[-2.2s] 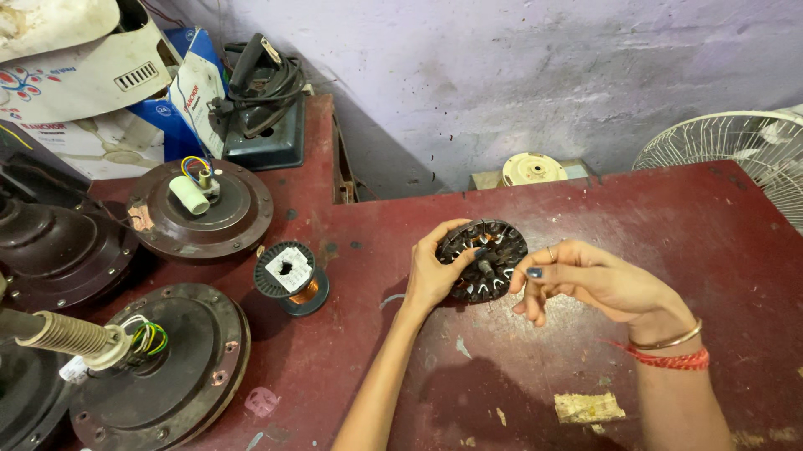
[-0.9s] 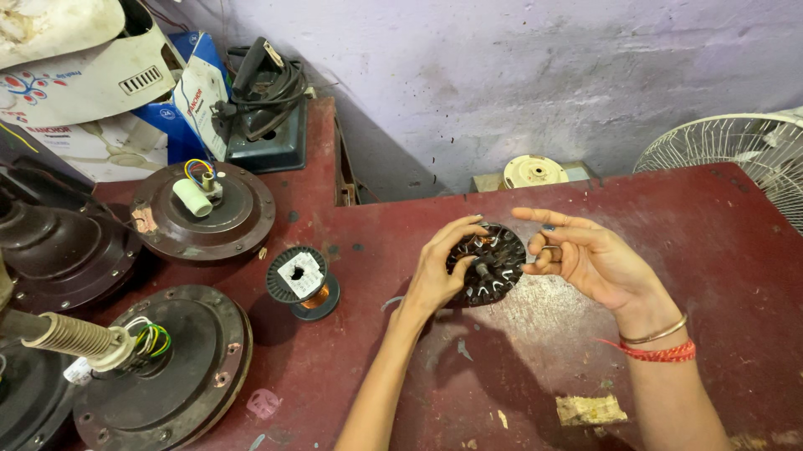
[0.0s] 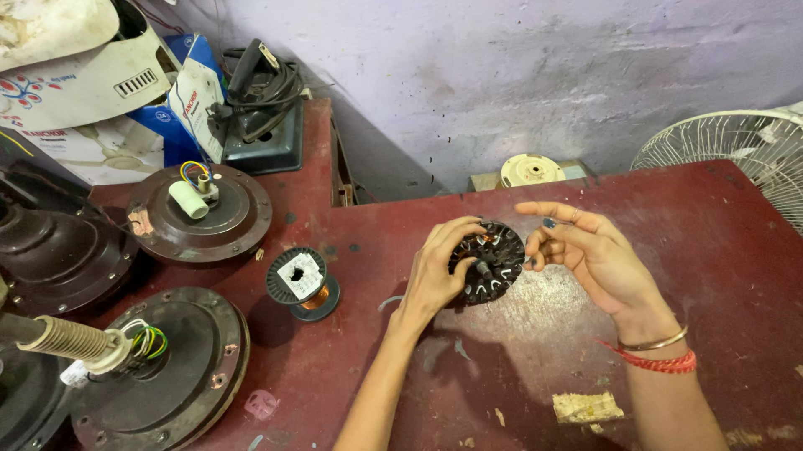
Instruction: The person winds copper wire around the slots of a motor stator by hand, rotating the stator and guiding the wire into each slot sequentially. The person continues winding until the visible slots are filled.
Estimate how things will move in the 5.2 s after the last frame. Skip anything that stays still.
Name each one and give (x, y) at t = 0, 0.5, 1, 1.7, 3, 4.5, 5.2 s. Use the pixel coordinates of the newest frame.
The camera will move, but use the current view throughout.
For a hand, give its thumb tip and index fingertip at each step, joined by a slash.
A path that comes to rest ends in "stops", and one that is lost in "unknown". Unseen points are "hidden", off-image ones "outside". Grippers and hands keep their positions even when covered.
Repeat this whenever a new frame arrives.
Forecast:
left hand: (472, 260)/(480, 229) (470, 263)/(479, 229) (470, 263)/(479, 229) (468, 261)/(476, 224) (469, 270)/(495, 235) (473, 245)/(468, 220) (472, 243)/(466, 222)
right hand: (550, 228)/(521, 214) (552, 234)/(520, 227) (565, 235)/(543, 255) (585, 229)/(549, 233) (572, 219)/(546, 191) (508, 254)/(500, 257) (498, 241)/(478, 220)

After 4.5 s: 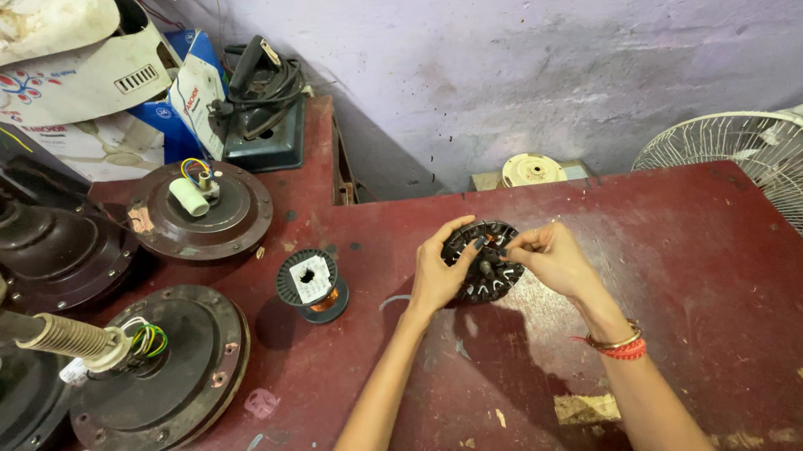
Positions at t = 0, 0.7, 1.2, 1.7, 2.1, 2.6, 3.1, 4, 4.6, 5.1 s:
left hand: (477, 245)/(472, 219) (475, 242)/(470, 222) (474, 248)/(479, 220) (472, 249)/(472, 213) (473, 249)/(466, 214) (468, 249)/(467, 224) (476, 251)/(468, 238) (476, 261)/(473, 236) (475, 247)/(469, 235) (476, 245)/(470, 233)
right hand: (511, 254)/(503, 256) (502, 240)/(482, 220) (491, 251)/(480, 212) (489, 253)/(473, 219) (494, 247)/(491, 236) (486, 259)/(476, 246) (499, 262)/(489, 251) (564, 274)/(538, 272) (545, 271)/(517, 267) (519, 227)/(505, 194)

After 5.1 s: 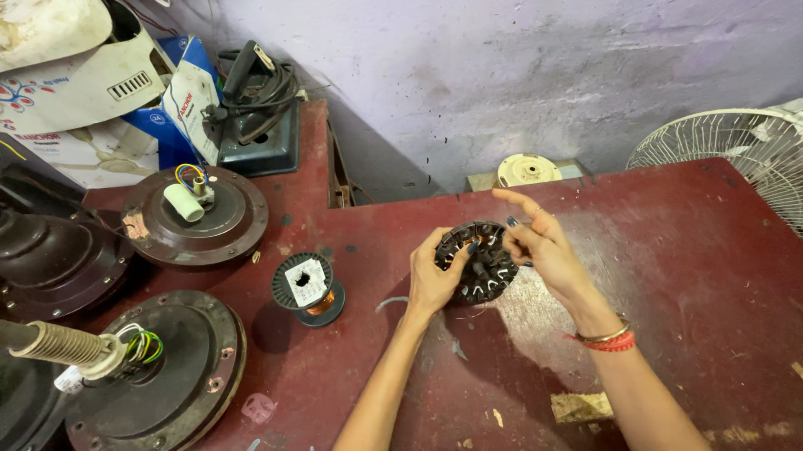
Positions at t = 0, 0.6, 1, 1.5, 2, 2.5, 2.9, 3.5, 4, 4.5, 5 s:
left hand: (468, 246)/(462, 234) (465, 247)/(461, 234) (465, 252)/(471, 217) (460, 255)/(463, 226) (466, 254)/(463, 235) (470, 253)/(465, 237) (467, 254)/(460, 243) (463, 257)/(450, 225) (460, 260)/(461, 236) (465, 253)/(463, 236) (462, 247)/(458, 236)
right hand: (510, 227)/(496, 195) (486, 223)/(472, 190) (485, 232)/(465, 200) (486, 243)/(458, 227) (476, 254)/(460, 238) (487, 254)/(471, 241) (504, 268)/(482, 260) (517, 272)/(496, 268) (530, 271)/(513, 272) (534, 268)/(512, 276) (534, 230)/(513, 235)

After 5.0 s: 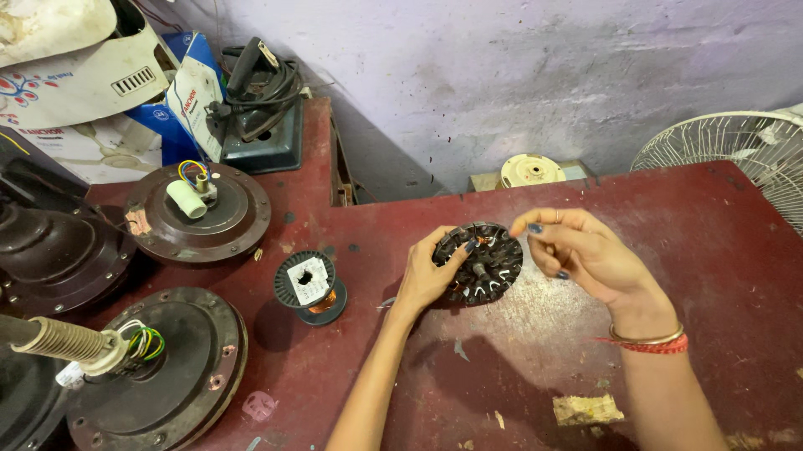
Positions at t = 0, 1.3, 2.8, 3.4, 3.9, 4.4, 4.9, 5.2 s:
left hand: (466, 247)/(462, 236) (463, 249)/(465, 206) (465, 249)/(458, 236) (465, 253)/(455, 245) (466, 253)/(456, 231) (471, 250)/(471, 233) stops
right hand: (539, 231)/(518, 236) (501, 238)/(473, 199) (483, 255)/(470, 244) (501, 264)/(483, 255) (529, 288)/(505, 288) (525, 288)/(511, 292) (530, 284)/(512, 288) (541, 227)/(511, 225)

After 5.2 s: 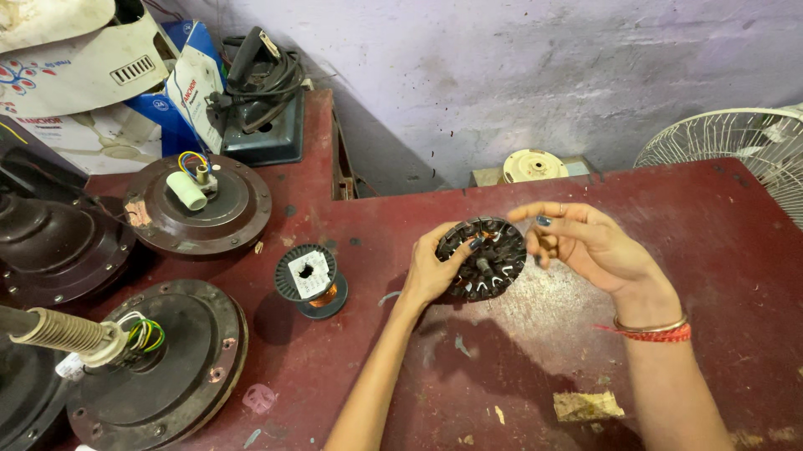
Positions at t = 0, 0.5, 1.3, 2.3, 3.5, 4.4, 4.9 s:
left hand: (473, 244)/(469, 230) (465, 243)/(472, 217) (469, 242)/(472, 202) (464, 236)/(473, 209) (470, 244)/(478, 210) (465, 247)/(463, 210) (470, 251)/(467, 217)
right hand: (546, 223)/(516, 221) (511, 222)/(490, 193) (509, 236)/(484, 198) (503, 234)/(487, 190) (512, 235)/(501, 191) (492, 249)/(471, 235) (499, 246)/(481, 229)

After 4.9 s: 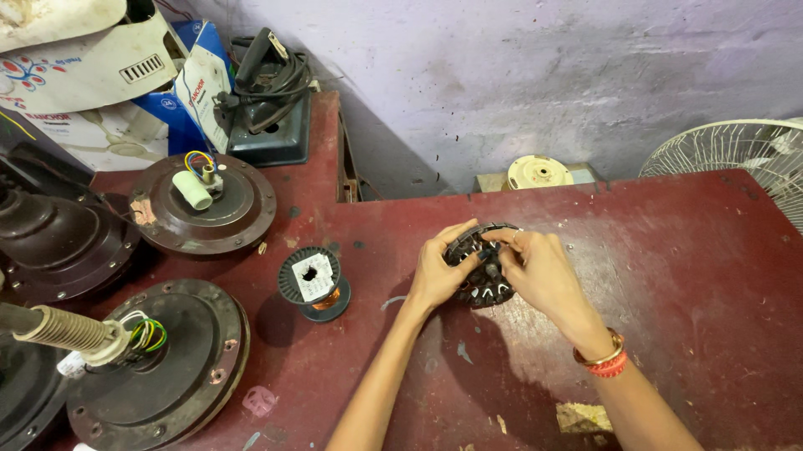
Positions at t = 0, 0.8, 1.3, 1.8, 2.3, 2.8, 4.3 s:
right hand: (506, 252)/(489, 235) (493, 256)/(480, 242) (504, 261)/(478, 240) (517, 285)/(496, 285) (521, 289)/(507, 293) (527, 300)/(515, 305) (520, 230)/(501, 203)

